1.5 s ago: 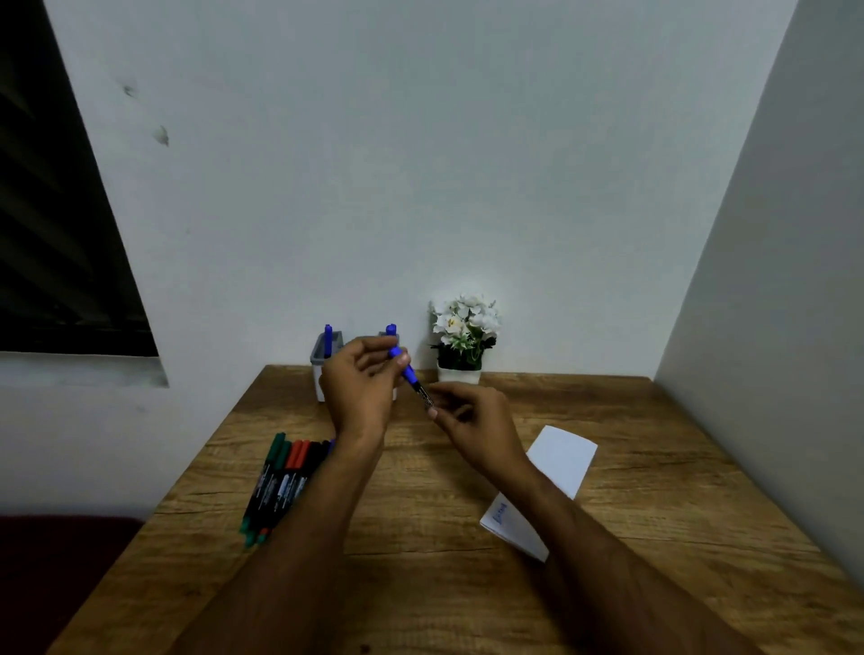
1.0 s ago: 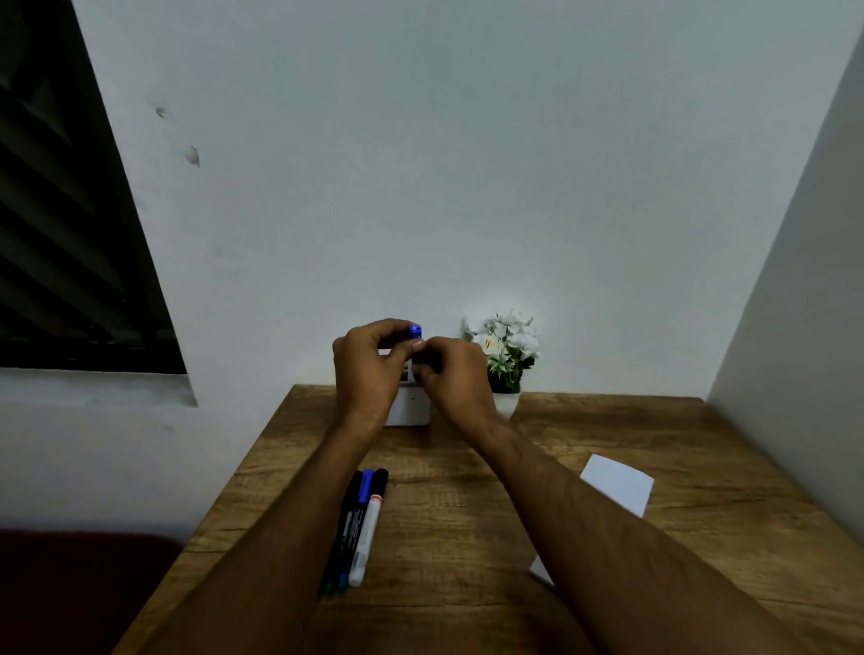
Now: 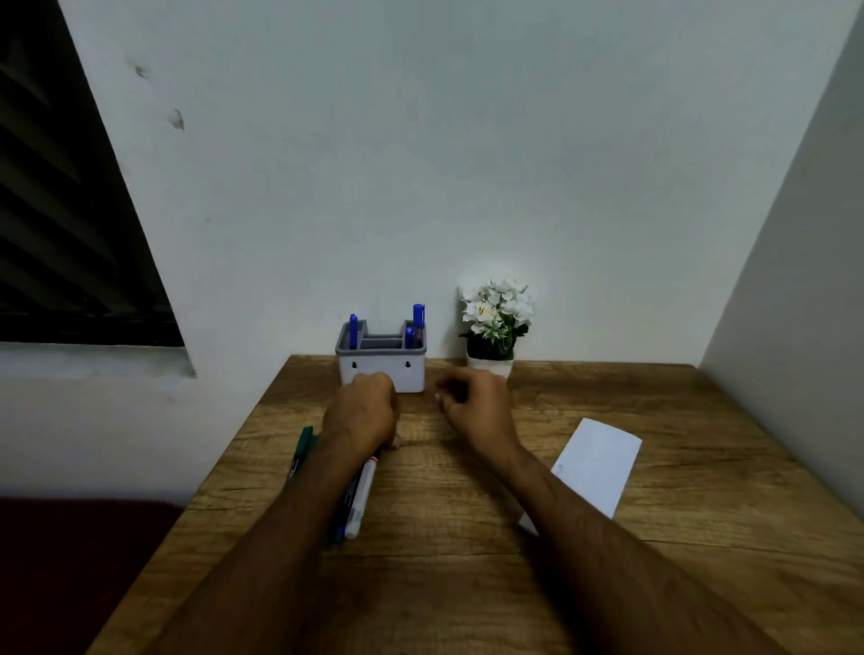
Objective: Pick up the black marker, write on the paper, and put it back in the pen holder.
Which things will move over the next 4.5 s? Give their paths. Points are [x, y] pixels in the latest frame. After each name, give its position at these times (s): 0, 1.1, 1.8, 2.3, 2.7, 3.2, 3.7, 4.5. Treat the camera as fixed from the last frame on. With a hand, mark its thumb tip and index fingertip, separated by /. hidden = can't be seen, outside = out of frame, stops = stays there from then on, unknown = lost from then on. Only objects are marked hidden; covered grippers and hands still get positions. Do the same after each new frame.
white-barreled black marker: [363, 492] [484, 432] [519, 428] [574, 437] [592, 428] [629, 424] [616, 432] [604, 436]
wide black marker cap: hidden [462, 396] [494, 403] [489, 404] [490, 415] [493, 428] stops
left hand: [403, 445]/[390, 412] [462, 384]/[461, 383] [486, 402]/[500, 395] [503, 407]/[492, 397] [506, 425]/[503, 418] [542, 482]/[551, 445] stops
right hand: [443, 393]/[439, 379] [470, 420]/[471, 437] [520, 413]/[512, 437] [559, 411]/[548, 430] [583, 412]/[566, 391] [589, 426]/[585, 433] [582, 448]/[577, 457] [574, 451]/[571, 456]

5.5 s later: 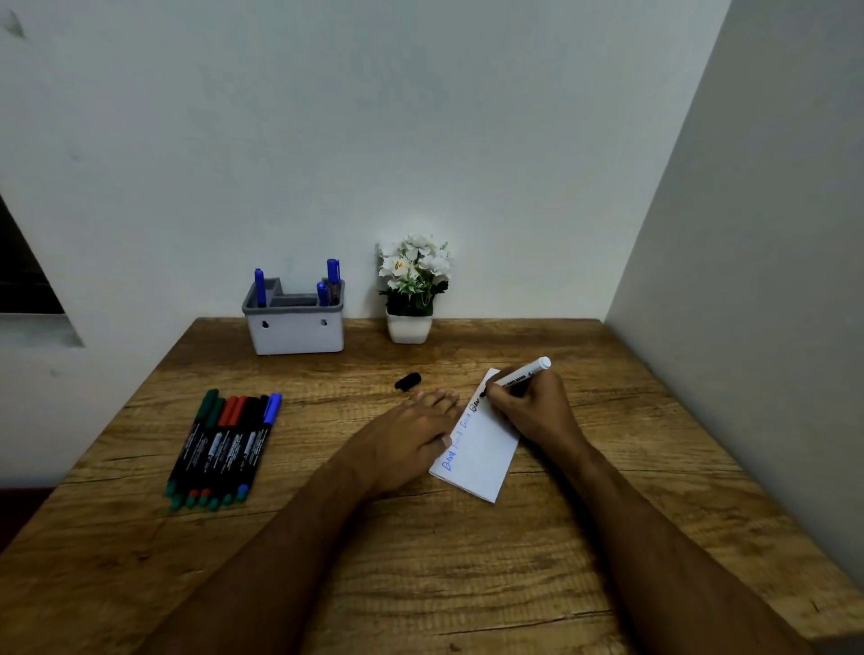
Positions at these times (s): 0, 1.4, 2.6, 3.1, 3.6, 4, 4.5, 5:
white-barreled black marker: [518, 375] [522, 360] [497, 382] [490, 372] [372, 358] [295, 323] [255, 281] [258, 297]
wide black marker cap: [408, 381] [416, 378] [443, 380] [444, 373] [337, 335] [289, 291] [257, 256] [255, 283]
left hand: [450, 430]/[464, 399] [414, 387]/[425, 373] [442, 371]/[438, 365] [443, 367]/[434, 362] [352, 345]/[335, 322] [299, 318]/[285, 297] [254, 273]/[248, 257] [251, 295]/[239, 284]
right hand: [493, 389]/[489, 399] [493, 368]/[484, 372] [466, 374]/[458, 373] [458, 362]/[474, 381] [395, 367]/[392, 354] [302, 328]/[300, 319] [268, 279]/[265, 274] [275, 297]/[277, 272]

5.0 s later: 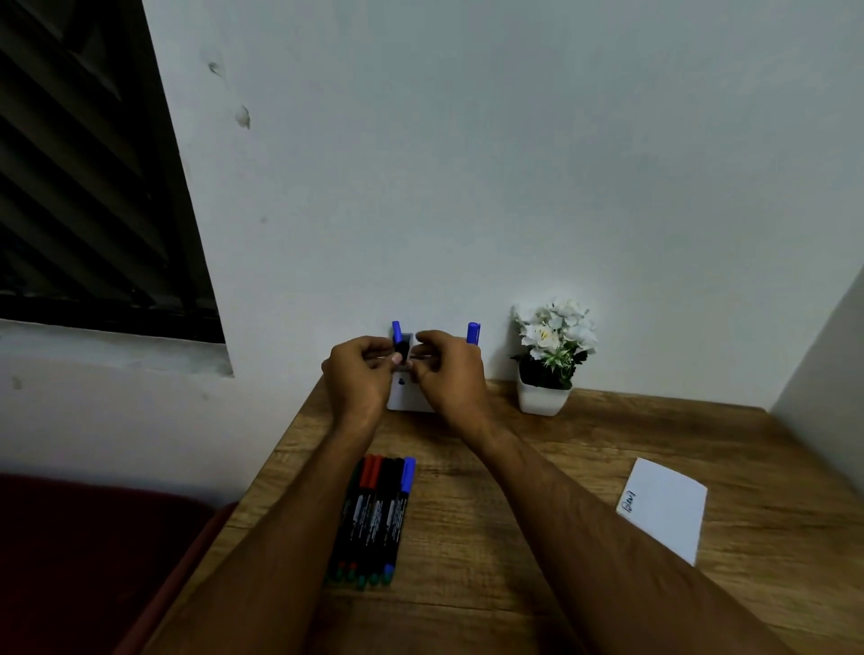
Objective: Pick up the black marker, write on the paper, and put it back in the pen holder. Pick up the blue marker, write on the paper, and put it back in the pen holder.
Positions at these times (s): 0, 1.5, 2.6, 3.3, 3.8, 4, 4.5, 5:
slim blue marker with black barrel: [398, 519] [534, 506] [677, 504] [749, 465] [721, 484] [723, 477] [706, 480] [708, 479]
slim blue marker cap: [408, 474] [514, 449] [551, 458] [541, 474] stops
left hand: [398, 356]/[388, 343] [521, 432]/[513, 422] [569, 468]/[553, 450] [610, 528]/[627, 492] [615, 537]/[637, 495] stops
right hand: [418, 358]/[422, 333] [525, 435]/[522, 460] [632, 469]/[624, 481] [683, 452]/[672, 446] [660, 481]/[647, 473] [661, 481]/[651, 478] [647, 484]/[640, 481] [650, 481]/[645, 485]

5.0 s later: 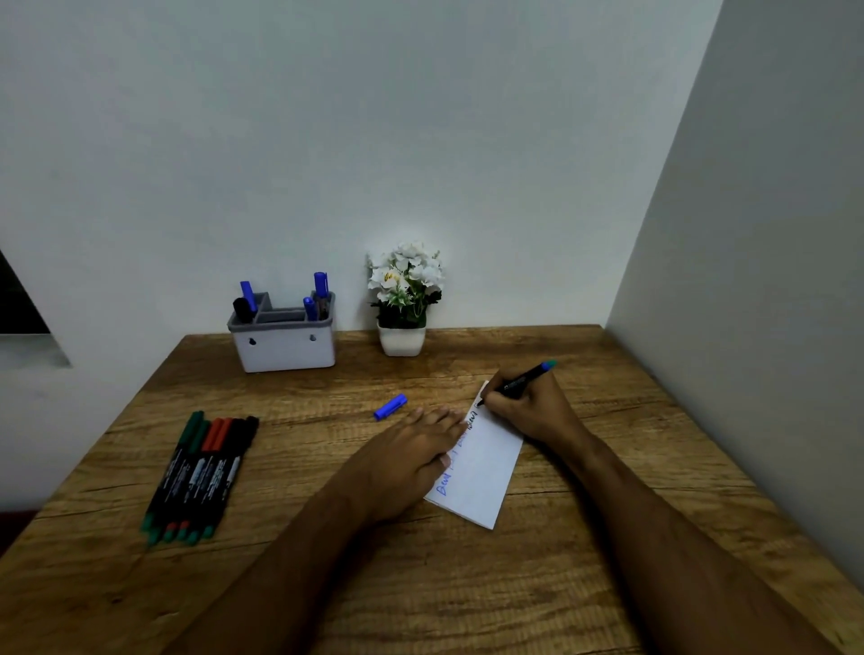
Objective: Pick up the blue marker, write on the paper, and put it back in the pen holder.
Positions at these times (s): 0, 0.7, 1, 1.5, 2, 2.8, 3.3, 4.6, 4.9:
slim blue marker with black barrel: [518, 382] [520, 378] [521, 377] [522, 376] [529, 375] [523, 375] [475, 410] [386, 393] [323, 386]
slim blue marker cap: [390, 406] [390, 406] [390, 406] [390, 406] [390, 406] [396, 401] [400, 397] [336, 375] [288, 343]
left hand: [448, 447]/[471, 410] [451, 447]/[471, 409] [449, 446]/[471, 409] [448, 446]/[470, 409] [455, 443]/[465, 413] [392, 402]/[407, 400] [402, 392]/[397, 386] [339, 372]/[325, 360] [299, 345]/[279, 329]
right hand: [490, 397]/[485, 401] [495, 390]/[488, 395] [494, 389]/[489, 394] [496, 389]/[490, 393] [500, 383]/[493, 387] [488, 384]/[482, 384] [437, 399]/[426, 392] [379, 404]/[374, 383] [322, 399]/[314, 371]

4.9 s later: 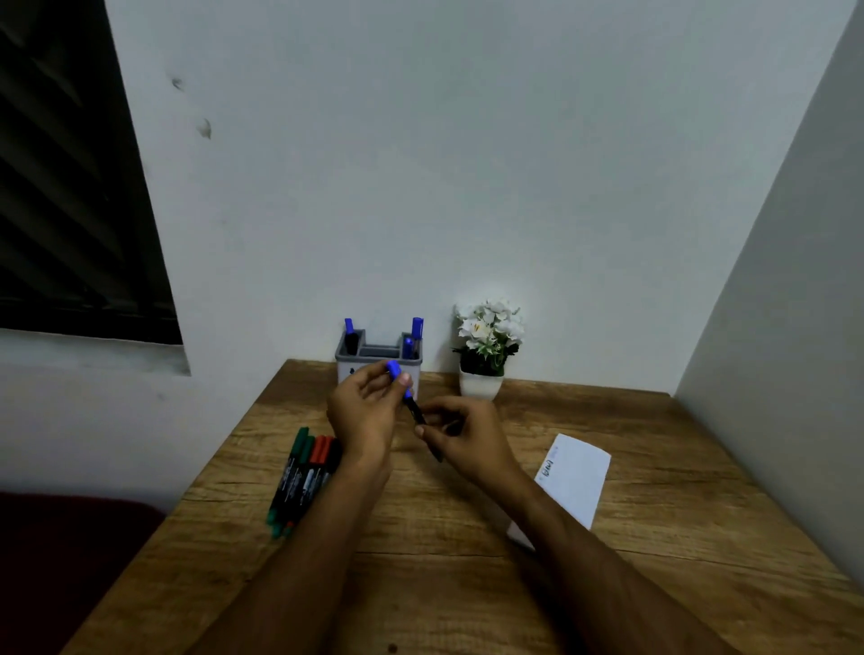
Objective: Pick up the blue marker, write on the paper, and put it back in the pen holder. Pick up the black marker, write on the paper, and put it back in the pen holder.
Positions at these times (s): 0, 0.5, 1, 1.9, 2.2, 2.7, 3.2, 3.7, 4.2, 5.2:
slim blue marker with black barrel: [420, 419] [357, 336] [350, 347] stops
slim blue marker cap: [398, 377] [361, 307] [350, 329] [347, 337] stops
slim black marker: [331, 459] [331, 459] [331, 459] [333, 489] [335, 490] [375, 478] [490, 443] [531, 463] [597, 440] [604, 421]
slim black marker cap: [333, 451] [333, 451] [333, 451] hidden hidden hidden [461, 417] [428, 401] [470, 427] [464, 447]
left hand: [408, 380]/[392, 364] [358, 325]/[353, 309] [355, 340]/[348, 338] [367, 435]/[360, 419] [364, 457]/[360, 439] [408, 433]/[408, 419] [458, 399]/[458, 397] [429, 381]/[427, 376] [487, 439]/[473, 436] [538, 483]/[553, 451]
right hand: [418, 430]/[414, 404] [366, 333]/[357, 334] [365, 345]/[365, 331] [386, 388]/[381, 373] [402, 412]/[398, 394] [428, 414]/[425, 402] [472, 425]/[473, 440] [518, 447]/[520, 476] [588, 425]/[571, 408] [576, 440]/[569, 434]

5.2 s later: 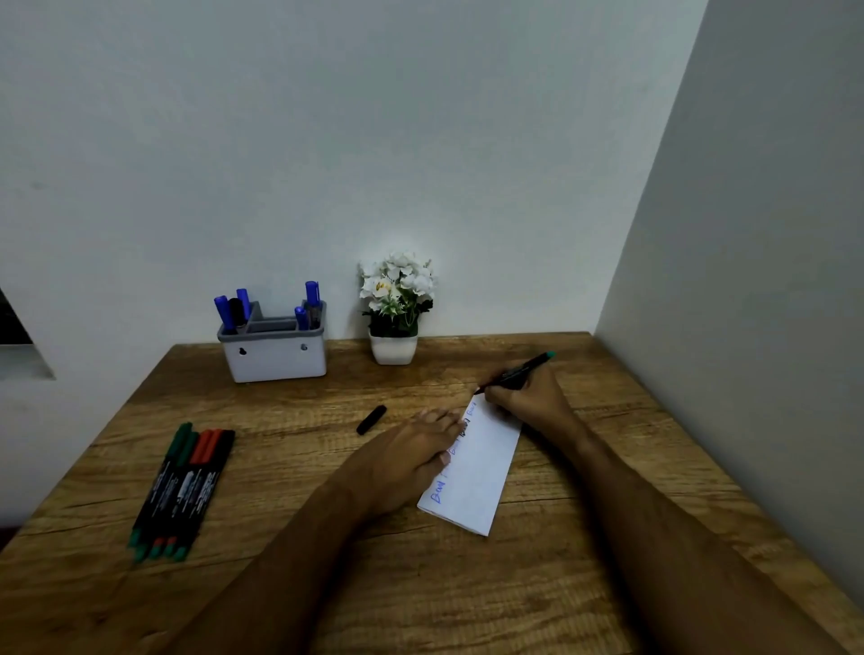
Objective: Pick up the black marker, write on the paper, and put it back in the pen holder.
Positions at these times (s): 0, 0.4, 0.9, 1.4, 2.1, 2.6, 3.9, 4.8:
slim black marker: [514, 373] [511, 369] [513, 369] [513, 366] [514, 366] [519, 364] [485, 382] [432, 417]
slim black marker cap: [371, 419] [371, 419] [371, 419] [371, 419] [371, 419] [371, 419] hidden [386, 409]
left hand: [452, 446]/[467, 410] [451, 447]/[469, 411] [451, 447]/[468, 412] [451, 447]/[469, 412] [448, 446]/[467, 412] [448, 446]/[465, 414] [366, 419]/[381, 419] [384, 402]/[384, 396]
right hand: [493, 394]/[486, 389] [488, 392]/[482, 392] [489, 390]/[483, 393] [491, 387]/[486, 391] [492, 386]/[487, 388] [496, 383]/[497, 389] [459, 399]/[451, 400] [401, 413]/[399, 403]

